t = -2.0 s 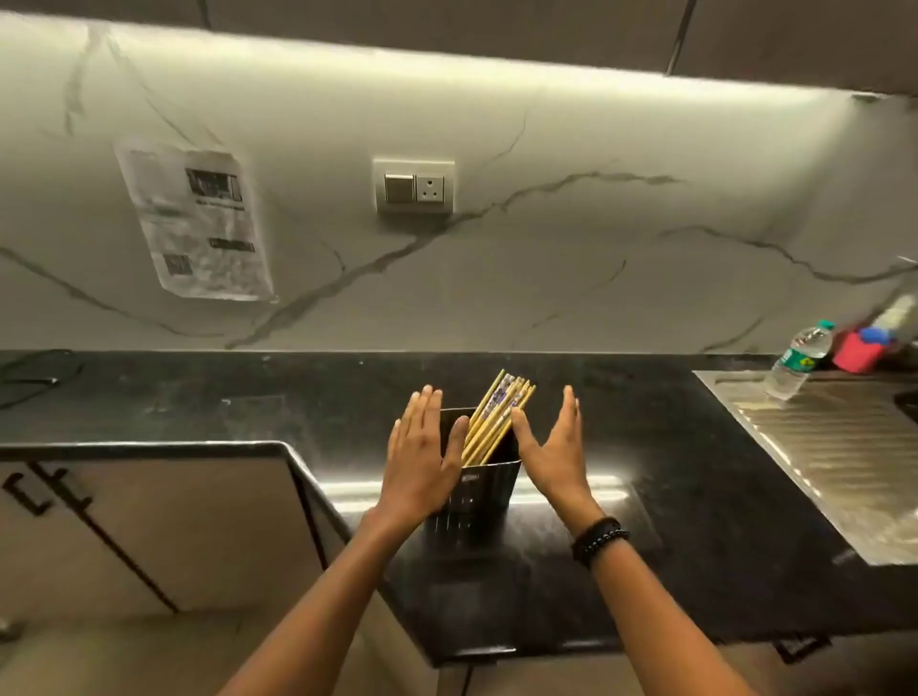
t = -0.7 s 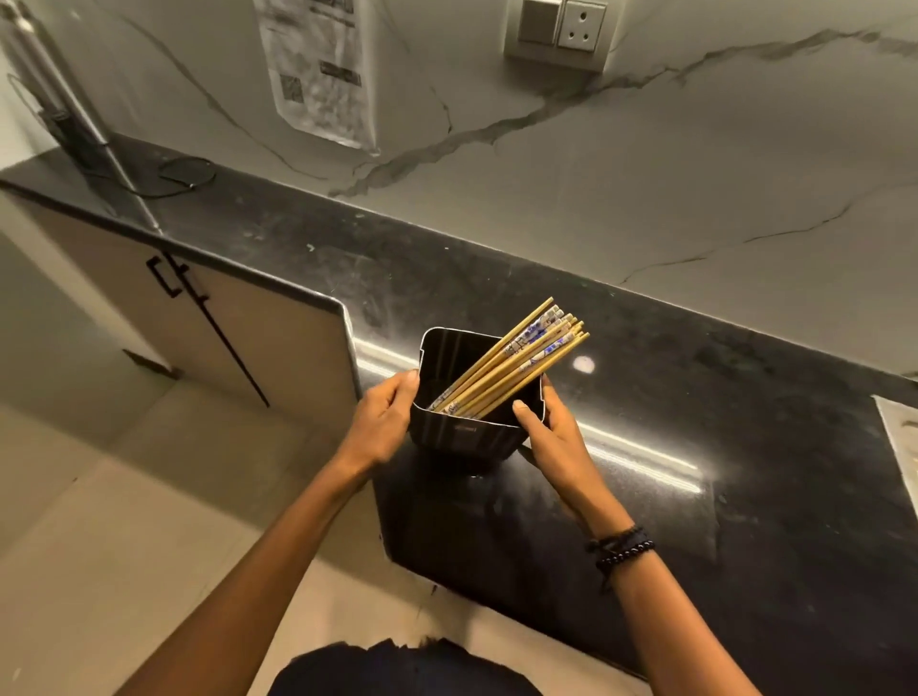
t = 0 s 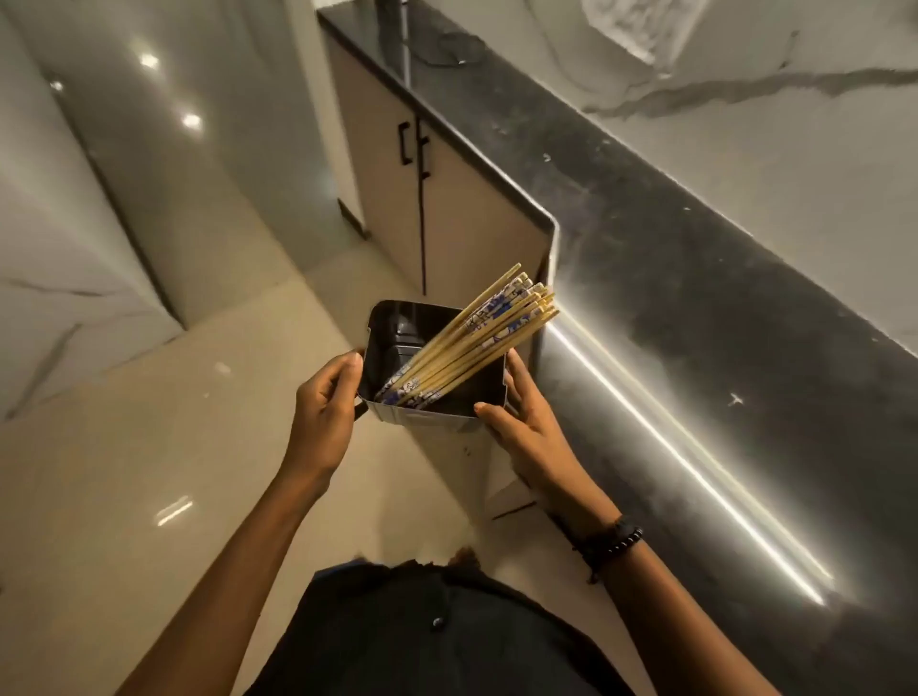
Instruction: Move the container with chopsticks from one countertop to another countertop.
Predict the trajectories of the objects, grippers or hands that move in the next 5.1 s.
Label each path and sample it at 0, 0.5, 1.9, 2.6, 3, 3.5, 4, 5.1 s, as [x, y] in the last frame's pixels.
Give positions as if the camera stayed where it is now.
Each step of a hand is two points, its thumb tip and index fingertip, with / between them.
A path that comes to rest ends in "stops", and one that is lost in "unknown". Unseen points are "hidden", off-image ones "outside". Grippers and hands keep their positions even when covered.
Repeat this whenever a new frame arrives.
black plastic container: [433, 367] [220, 427] outside outside outside outside hidden hidden
left hand: [356, 358]/[384, 355] [134, 451]/[166, 438] outside outside outside unknown
right hand: [484, 412]/[506, 348] [277, 453]/[274, 374] outside outside outside unknown

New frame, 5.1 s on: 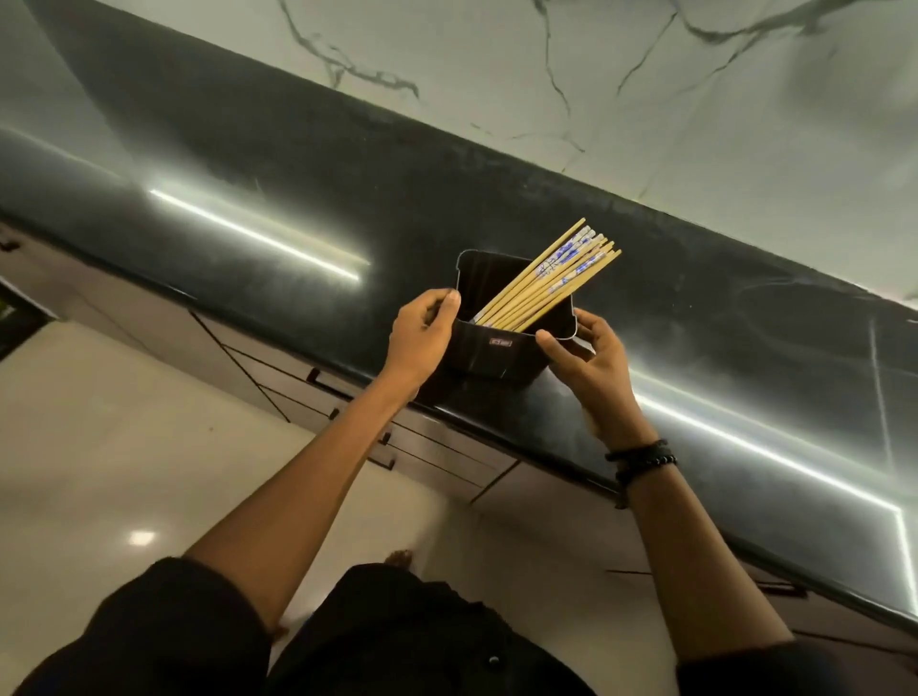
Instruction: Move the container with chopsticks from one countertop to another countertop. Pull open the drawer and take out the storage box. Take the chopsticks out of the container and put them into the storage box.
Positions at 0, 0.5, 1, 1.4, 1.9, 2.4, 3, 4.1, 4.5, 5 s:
black plastic container: [509, 321] [517, 297] stops
kitchen drawer with black handle: [344, 390] [344, 390] [344, 390] [344, 390] [344, 390] [334, 405] [260, 508] [288, 461] stops
left hand: [453, 294]/[464, 297] [466, 267]/[467, 258] [449, 353]/[428, 315] [376, 447]/[363, 406] [347, 413]/[346, 400] [335, 389]/[344, 409] [250, 522]/[255, 533] [351, 367]/[359, 333] [365, 362]/[368, 334] [365, 364]/[371, 327]
right hand: [538, 333]/[559, 311] [538, 310]/[579, 292] [534, 386]/[595, 356] [452, 465]/[496, 413] [385, 457]/[409, 422] [372, 439]/[393, 408] [319, 530]/[337, 510] [494, 332]/[534, 318] [556, 266]/[578, 269] [536, 231]/[559, 227]

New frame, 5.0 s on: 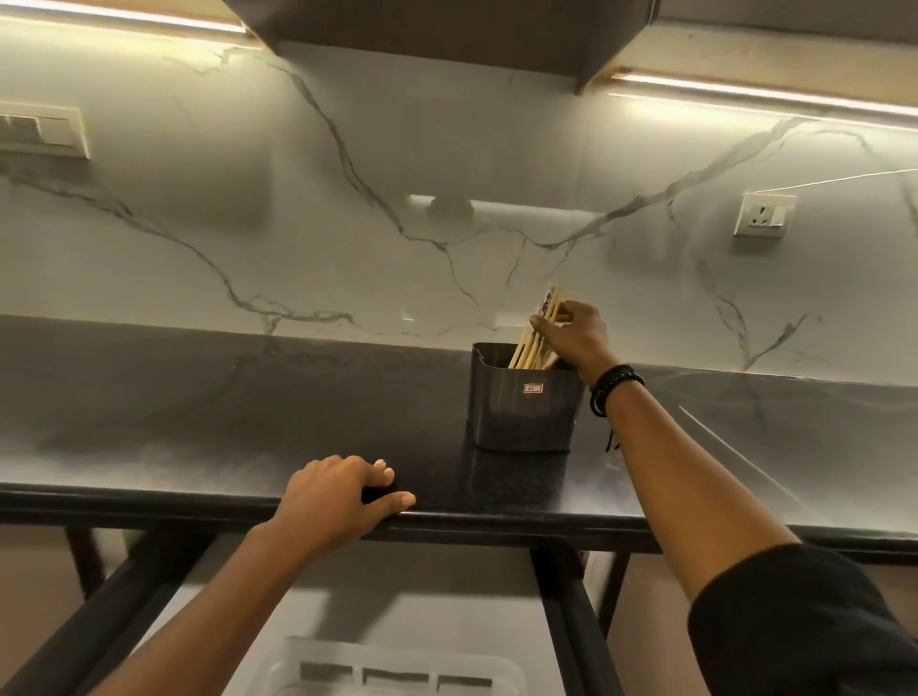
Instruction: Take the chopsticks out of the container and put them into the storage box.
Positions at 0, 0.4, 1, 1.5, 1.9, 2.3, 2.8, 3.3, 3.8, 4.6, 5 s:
bunch of blue-patterned wooden chopsticks: [539, 333] [520, 326] [565, 286] [544, 375] [453, 457] [419, 458] [413, 468] [420, 488] [398, 534] [440, 607] [451, 653]
single blue-patterned wooden chopstick: hidden hidden hidden hidden hidden [500, 404] [591, 350] [575, 363] stops
left hand: [413, 490]/[398, 461] [414, 489]/[400, 459] [409, 491]/[396, 463] [407, 489]/[411, 481] [399, 466]/[409, 455] [368, 461]/[385, 454] [357, 471]/[374, 464] [362, 487]/[379, 480] [356, 504]/[373, 503] [364, 531]/[376, 523] [399, 544]/[407, 535]
right hand: [534, 315]/[545, 314] [513, 333]/[517, 339] [555, 275]/[554, 277] [559, 353]/[548, 353] [477, 439]/[467, 432] [521, 399]/[514, 395] [580, 342]/[575, 350] [544, 411]/[561, 402] [487, 571]/[472, 557] [447, 617]/[437, 624] [426, 631]/[412, 626]

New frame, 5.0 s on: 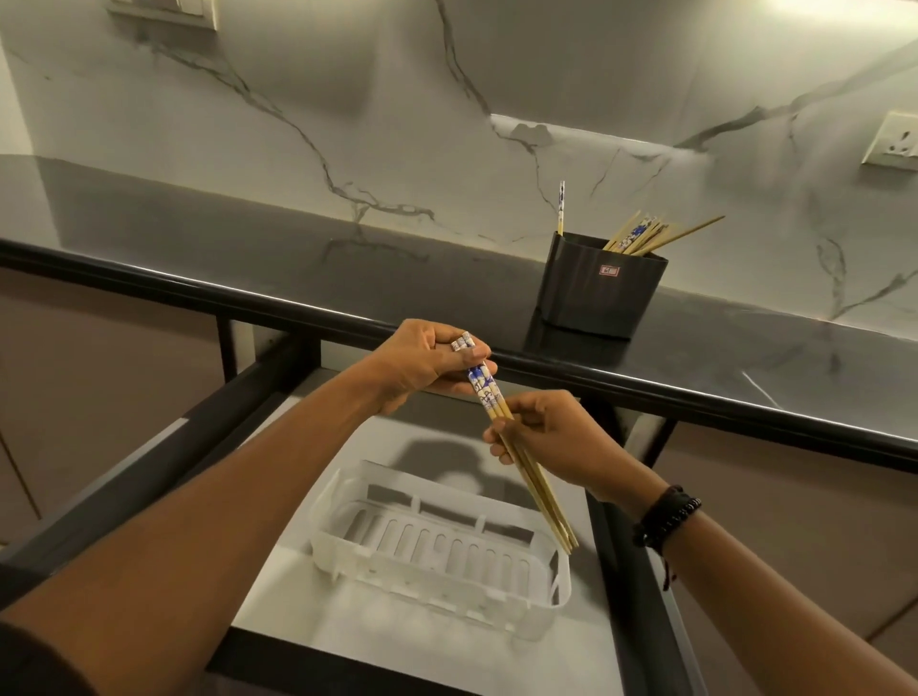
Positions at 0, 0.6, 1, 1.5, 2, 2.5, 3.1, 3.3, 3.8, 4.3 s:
bunch of blue-patterned wooden chopsticks: [515, 442] [540, 379] [539, 376] [502, 357] [464, 336] [455, 339] [461, 346] [474, 353] [470, 476] [455, 540]
left hand: [484, 353]/[488, 355] [521, 402]/[531, 418] [507, 397]/[504, 400] [489, 330]/[517, 335] [450, 306]/[470, 308] [455, 311]/[474, 312] [463, 319]/[478, 320] [419, 303]/[437, 304] [396, 328]/[411, 333] [419, 341]/[431, 346]
right hand: [497, 422]/[484, 421] [561, 347]/[547, 338] [586, 340]/[577, 328] [568, 347]/[555, 334] [600, 325]/[543, 324] [583, 334]/[553, 327] [549, 372]/[538, 357] [561, 375]/[551, 362] [554, 481]/[538, 473] [518, 515]/[506, 517]

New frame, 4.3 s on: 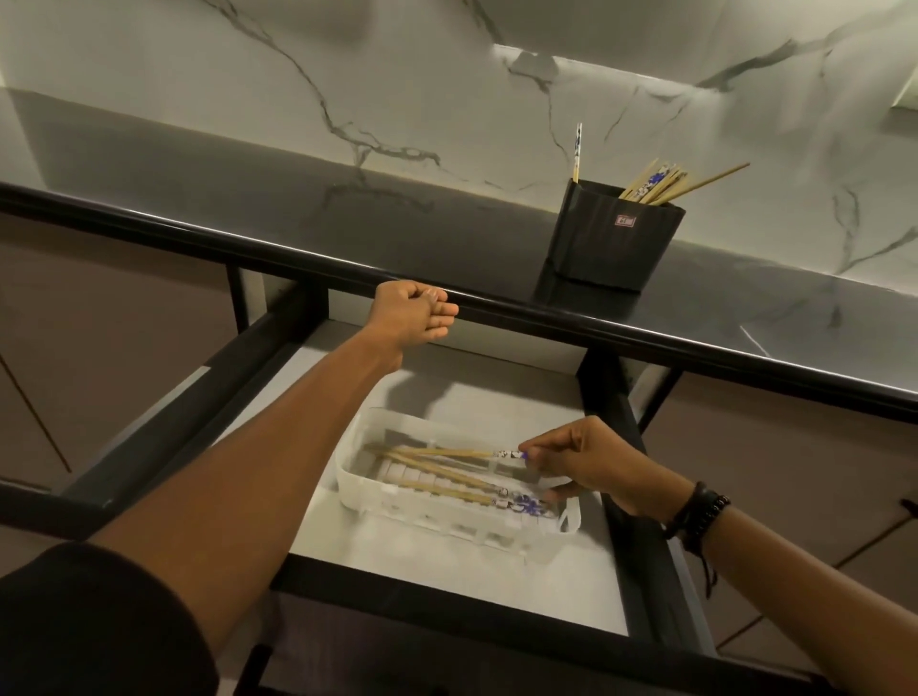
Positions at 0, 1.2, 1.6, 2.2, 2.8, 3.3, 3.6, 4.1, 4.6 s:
bunch of blue-patterned wooden chopsticks: [462, 481] [450, 465] stops
bunch of blue-patterned wooden chopsticks: hidden hidden hidden [633, 175] [635, 172] [632, 174] [632, 160] [624, 158] [680, 139]
left hand: [435, 291]/[446, 296] [455, 262]/[466, 257] [464, 260]/[473, 256] [476, 264]/[484, 264] [478, 267]/[485, 266] [479, 262]/[486, 264] [478, 264]/[484, 264] [480, 267]/[485, 271] [485, 275]/[492, 271]
right hand: [530, 457]/[518, 458] [677, 194]/[702, 194] [665, 161]/[685, 161] [615, 178]/[638, 173] [622, 173]/[627, 178] [617, 173]/[625, 179] [622, 152]/[630, 147] [625, 135]/[620, 137] [726, 112]/[726, 115]

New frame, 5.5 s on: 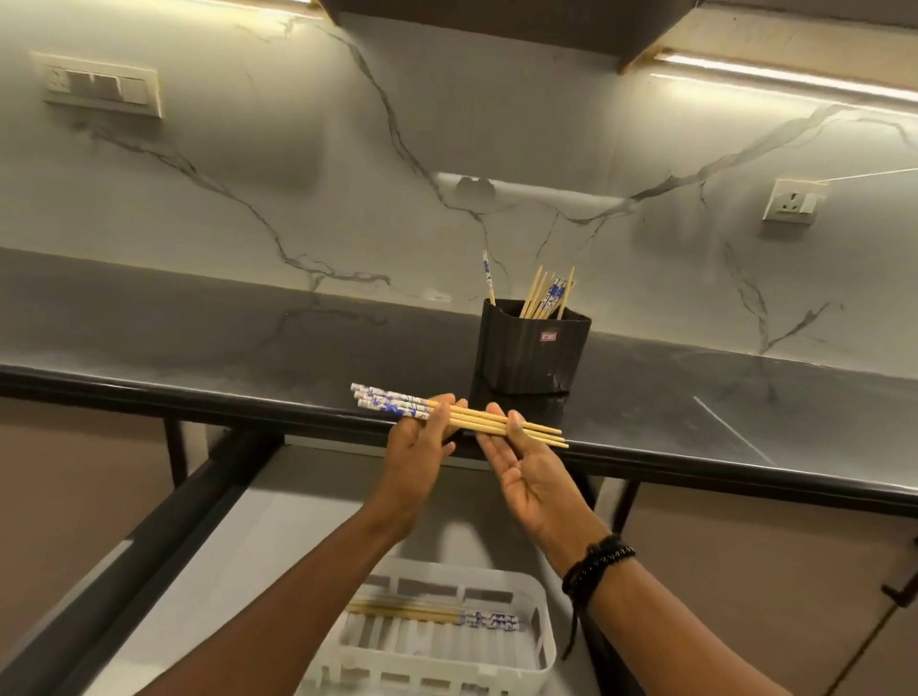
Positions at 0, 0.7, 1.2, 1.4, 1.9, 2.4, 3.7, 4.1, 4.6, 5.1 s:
bunch of blue-patterned wooden chopsticks: [459, 416] [494, 554] [477, 537] [500, 466] [465, 428] [434, 419] [423, 412] [417, 410] [416, 411] [431, 410]
left hand: [447, 405]/[464, 400] [494, 489]/[514, 511] [495, 497]/[512, 520] [471, 434]/[465, 428] [463, 418]/[487, 426] [420, 402]/[438, 400] [429, 402]/[442, 398] [415, 397]/[430, 393] [419, 401]/[432, 396] [366, 380]/[379, 373]
right hand: [505, 421]/[495, 414] [511, 410]/[490, 425] [495, 429]/[482, 421] [551, 400]/[544, 392] [543, 408]/[540, 398] [549, 394]/[493, 397] [519, 421]/[509, 411] [529, 411]/[505, 399] [509, 423]/[497, 410] [519, 429]/[506, 418]

